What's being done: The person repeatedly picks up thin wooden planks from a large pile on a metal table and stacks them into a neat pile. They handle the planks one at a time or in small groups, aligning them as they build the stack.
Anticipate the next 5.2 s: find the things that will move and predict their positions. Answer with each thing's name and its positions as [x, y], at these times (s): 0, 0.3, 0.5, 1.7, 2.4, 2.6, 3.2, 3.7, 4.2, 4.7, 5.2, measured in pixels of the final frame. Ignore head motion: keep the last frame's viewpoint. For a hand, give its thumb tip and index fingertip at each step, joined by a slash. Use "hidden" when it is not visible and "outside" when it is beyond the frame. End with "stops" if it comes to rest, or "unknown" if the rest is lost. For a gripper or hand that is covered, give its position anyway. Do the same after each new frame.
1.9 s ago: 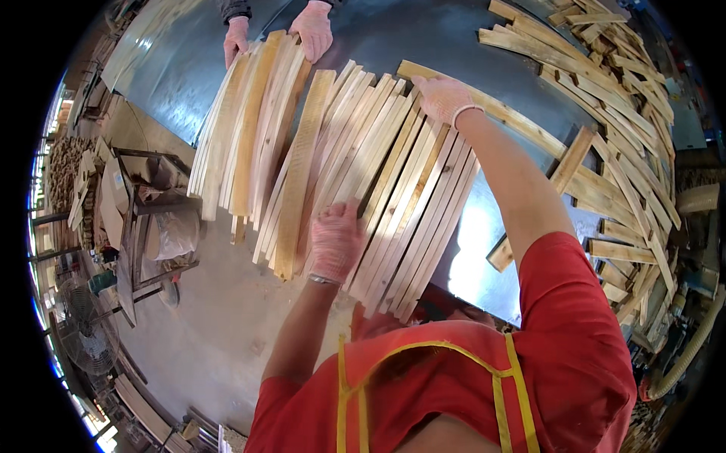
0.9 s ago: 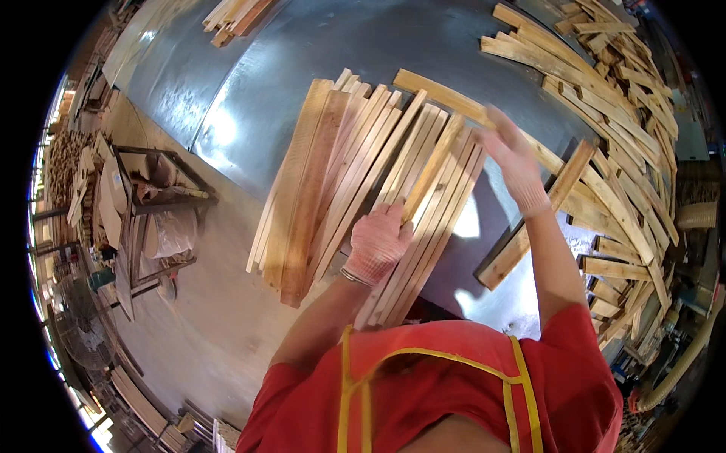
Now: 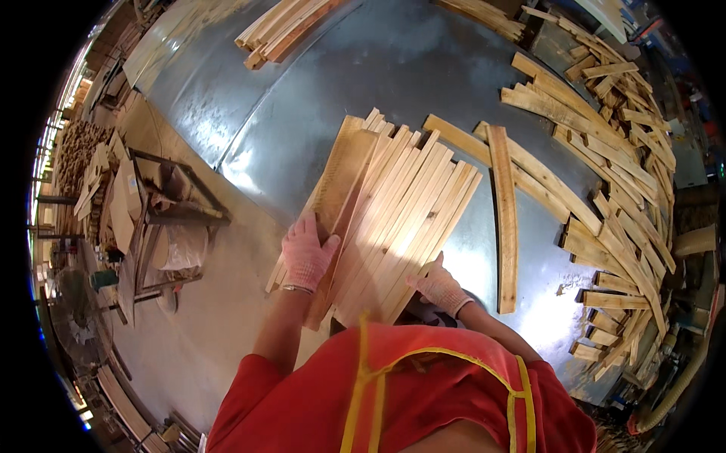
stack of aligned wooden planks: [374, 221] [316, 171] [288, 160] [280, 155] stops
thin wooden plank: [505, 215] [505, 215] [505, 215] [528, 170] [306, 130] [382, 117] [322, 145] hidden hidden hidden hidden
thin wooden plank: [493, 162] [493, 162] [493, 162] [493, 162] [493, 162] [493, 162] [493, 162] [477, 221] [481, 237] [408, 236] [402, 232]
thin wooden plank: [544, 176] [544, 176] [544, 176] [544, 176] [544, 176] [544, 176] [544, 176] [484, 200] [480, 211] [486, 209] [465, 213]
thin wooden plank: hidden hidden hidden [475, 91] [475, 91] [475, 91] [502, 91] [481, 109] [352, 140] hidden hidden
thin wooden plank: hidden hidden hidden hidden hidden hidden hidden hidden [591, 218] [591, 218] [556, 211]
left hand: [334, 239]/[311, 212] [282, 188]/[263, 165] [260, 174]/[239, 146] [240, 220]/[231, 207] [265, 203]/[270, 191] [308, 216]/[306, 178] [291, 194]/[295, 170] [299, 200]/[299, 173] [328, 202]/[328, 183] [390, 244]/[399, 212] [390, 245]/[408, 225]
right hand: [407, 282]/[444, 254] [337, 222]/[375, 208] [297, 201]/[343, 190] [451, 137]/[463, 127] [266, 167]/[280, 160] [328, 167]/[335, 160] [543, 118]/[558, 111] [478, 170]/[487, 170] [405, 222]/[416, 212] [469, 226]/[470, 210] [553, 238]/[557, 235]

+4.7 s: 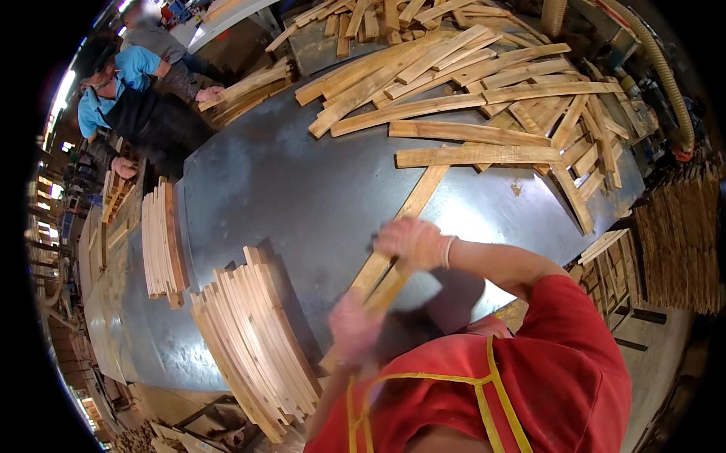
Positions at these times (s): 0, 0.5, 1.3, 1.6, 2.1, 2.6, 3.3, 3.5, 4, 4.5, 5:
thin wooden plank: [380, 300] [374, 297] [298, 295] hidden hidden hidden hidden hidden hidden hidden hidden
thin wooden plank: [397, 226] [392, 241] [305, 283] [289, 296] [305, 314] hidden hidden hidden hidden hidden hidden
thin wooden plank: [471, 133] [441, 158] [454, 207] [450, 188] [359, 128] [339, 200] [345, 304] [319, 324] hidden hidden hidden
thin wooden plank: [476, 156] [476, 156] [390, 236] [403, 228] [420, 217] [370, 289] [303, 301] [296, 306] hidden hidden hidden
thin wooden plank: hidden hidden [394, 123] [394, 123] [355, 138] [376, 191] [358, 285] [331, 313] hidden hidden hidden
thin wooden plank: hidden hidden hidden hidden hidden [461, 147] [461, 147] [461, 147] [463, 154] [369, 275] [281, 319]
left hand: [376, 318]/[356, 295] [379, 316]/[372, 294] [329, 335]/[310, 320] [328, 326]/[305, 310] [386, 295]/[368, 272] [361, 366]/[344, 356] [354, 365]/[342, 348] [333, 366]/[310, 351] [338, 358]/[315, 342] [342, 353]/[327, 336] [329, 356]/[305, 339]
right hand: [403, 248]/[392, 238] [465, 170]/[466, 162] [354, 277]/[355, 260] [469, 213]/[471, 187] [395, 142]/[382, 118] [394, 208]/[373, 172] [352, 310]/[361, 273] [335, 338]/[345, 303] [457, 176]/[434, 163] [337, 236]/[352, 244] [304, 310]/[306, 309]

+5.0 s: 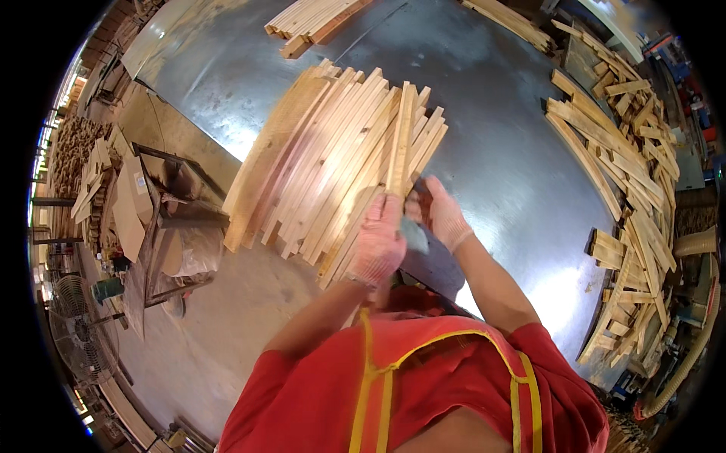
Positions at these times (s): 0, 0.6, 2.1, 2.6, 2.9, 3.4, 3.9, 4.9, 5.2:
stack of aligned wooden planks: [329, 170] [329, 170] [329, 170] [329, 170] [349, 164] [338, 168] stops
thin wooden plank: [398, 164] [361, 143] hidden hidden hidden hidden hidden hidden hidden
thin wooden plank: hidden hidden hidden hidden hidden [561, 171] [505, 196] [410, 193] [410, 193]
thin wooden plank: hidden hidden [561, 153] [551, 134] [551, 134] [551, 134] [551, 134] [489, 185] [488, 185]
thin wooden plank: hidden hidden hidden hidden hidden [505, 73] [505, 73] [520, 108] [515, 117]
left hand: [402, 235]/[404, 202] [315, 196]/[312, 176] [288, 182]/[264, 170] [264, 168]/[253, 159] [280, 175]/[259, 162] [278, 192]/[265, 170] [306, 209]/[298, 202] [440, 260]/[436, 223] [430, 252]/[429, 220]
right hand: [426, 182]/[411, 181] [452, 195]/[461, 150] [585, 209]/[593, 188] [477, 198]/[480, 182] [393, 202]/[422, 188] [552, 185]/[566, 158] [493, 193]/[500, 184] [503, 143]/[516, 136] [507, 138]/[521, 130]

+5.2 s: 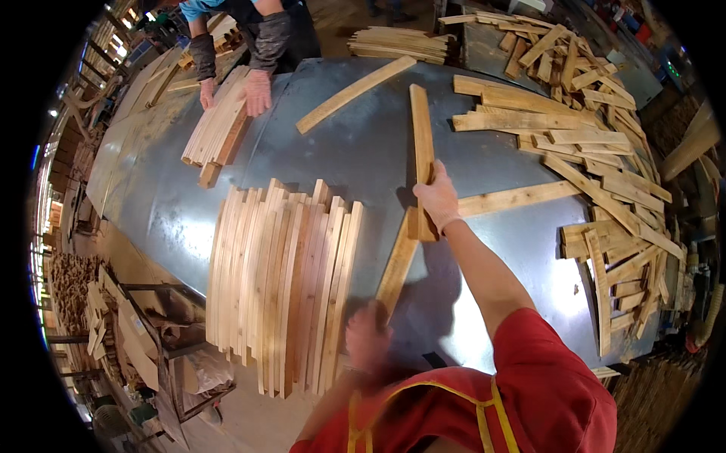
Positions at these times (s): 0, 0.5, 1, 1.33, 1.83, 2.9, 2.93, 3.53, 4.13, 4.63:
thin wooden plank: [396, 270] [342, 303] hidden hidden hidden hidden hidden hidden hidden hidden
thin wooden plank: [423, 161] [356, 292] hidden hidden hidden hidden hidden hidden hidden hidden
thin wooden plank: [596, 193] [596, 193] [609, 227] [504, 263] [461, 334] hidden hidden hidden hidden hidden
thin wooden plank: [516, 198] [516, 198] [516, 198] [522, 210] [499, 243] hidden hidden hidden hidden hidden
thin wooden plank: hidden hidden hidden hidden hidden [542, 252] [529, 251] [401, 297] [395, 313] hidden
thin wooden plank: hidden hidden hidden hidden hidden [537, 314] [526, 306] [453, 263] [387, 260] [375, 267]
left hand: [388, 330]/[375, 302] [369, 344]/[356, 319] [400, 340]/[393, 311] [443, 302]/[417, 276] [406, 315]/[403, 290] [462, 340]/[463, 309] [472, 337]/[471, 307] [413, 304]/[406, 294] [409, 348]/[400, 331] [305, 333]/[290, 322]
right hand: [421, 190]/[436, 170] [355, 335]/[357, 310] [521, 227]/[532, 209] [504, 225]/[502, 204] [505, 259]/[497, 243] [543, 320]/[561, 288] [534, 321]/[551, 286] [448, 324]/[463, 295] [429, 357]/[414, 333] [590, 240]/[604, 226]

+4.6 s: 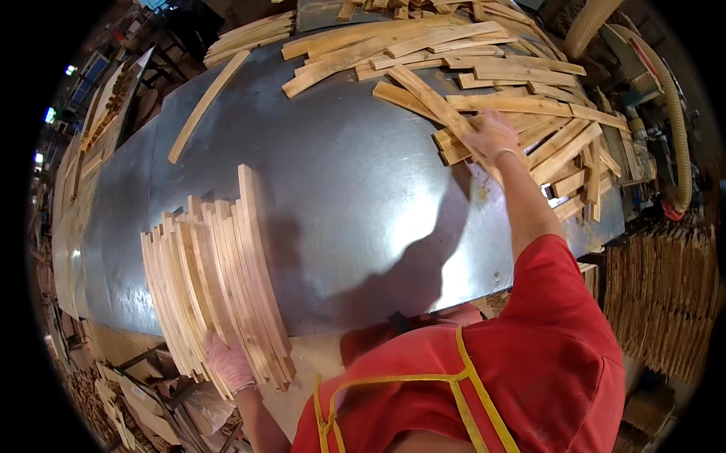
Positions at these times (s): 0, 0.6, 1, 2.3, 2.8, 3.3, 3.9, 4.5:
thin wooden plank: [448, 117] [356, 205] outside hidden hidden hidden hidden hidden
thin wooden plank: [420, 106] [370, 189] [291, 141] [291, 141] [291, 141] [313, 181] [280, 190] [276, 263]
thin wooden plank: [510, 104] [510, 104] [510, 104] [284, 246] [255, 268] hidden hidden hidden
thin wooden plank: hidden [565, 105] [565, 105] [383, 222] [272, 257] hidden hidden hidden
thin wooden plank: hidden hidden hidden hidden hidden [504, 103] [461, 133] [285, 260]
left hand: [230, 334]/[216, 330] [294, 322]/[266, 298] [365, 312]/[349, 282] [319, 313]/[298, 297] [300, 323]/[279, 305] [291, 325]/[271, 307] [343, 243]/[313, 222] [326, 327]/[294, 312]
right hand: [469, 133]/[482, 112] [413, 237]/[418, 226] [417, 61]/[422, 47] [373, 165]/[374, 171] [301, 194]/[302, 181] [377, 189]/[373, 167] [454, 143]/[446, 110] [289, 277]/[300, 263]

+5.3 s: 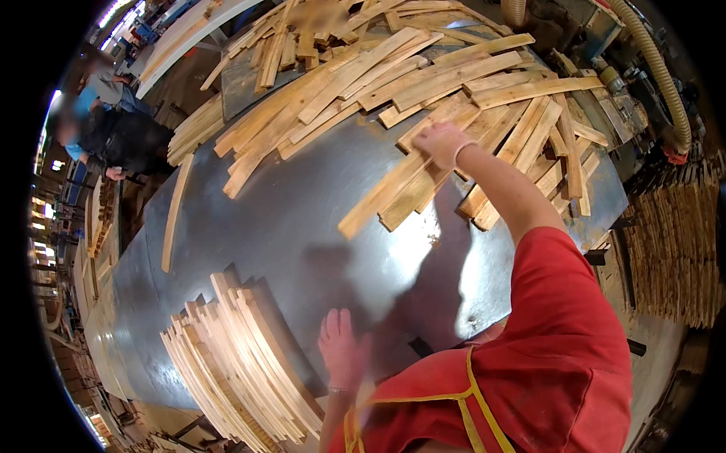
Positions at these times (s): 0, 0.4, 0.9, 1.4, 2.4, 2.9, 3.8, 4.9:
thin wooden plank: [397, 181] [407, 237] [289, 344] hidden hidden hidden hidden hidden
thin wooden plank: hidden hidden [424, 177] [313, 344] [290, 357] hidden hidden hidden
pair of thin wooden planks: hidden hidden hidden hidden [389, 177] [321, 301] [300, 359] hidden
thin wooden plank: hidden hidden hidden hidden hidden [402, 186] [382, 253] [327, 342]
left hand: [367, 338]/[344, 312] [388, 312]/[367, 288] [326, 387]/[307, 382] [336, 345]/[329, 339] [374, 339]/[350, 317] [357, 354]/[335, 346] [387, 328]/[351, 304] [310, 417]/[317, 407]
right hand: [433, 161]/[419, 147] [442, 175]/[445, 158] [428, 162]/[430, 168] [355, 368]/[357, 363] [448, 203]/[433, 161] [351, 343]/[341, 327] [422, 181]/[429, 168] [341, 343]/[330, 322]

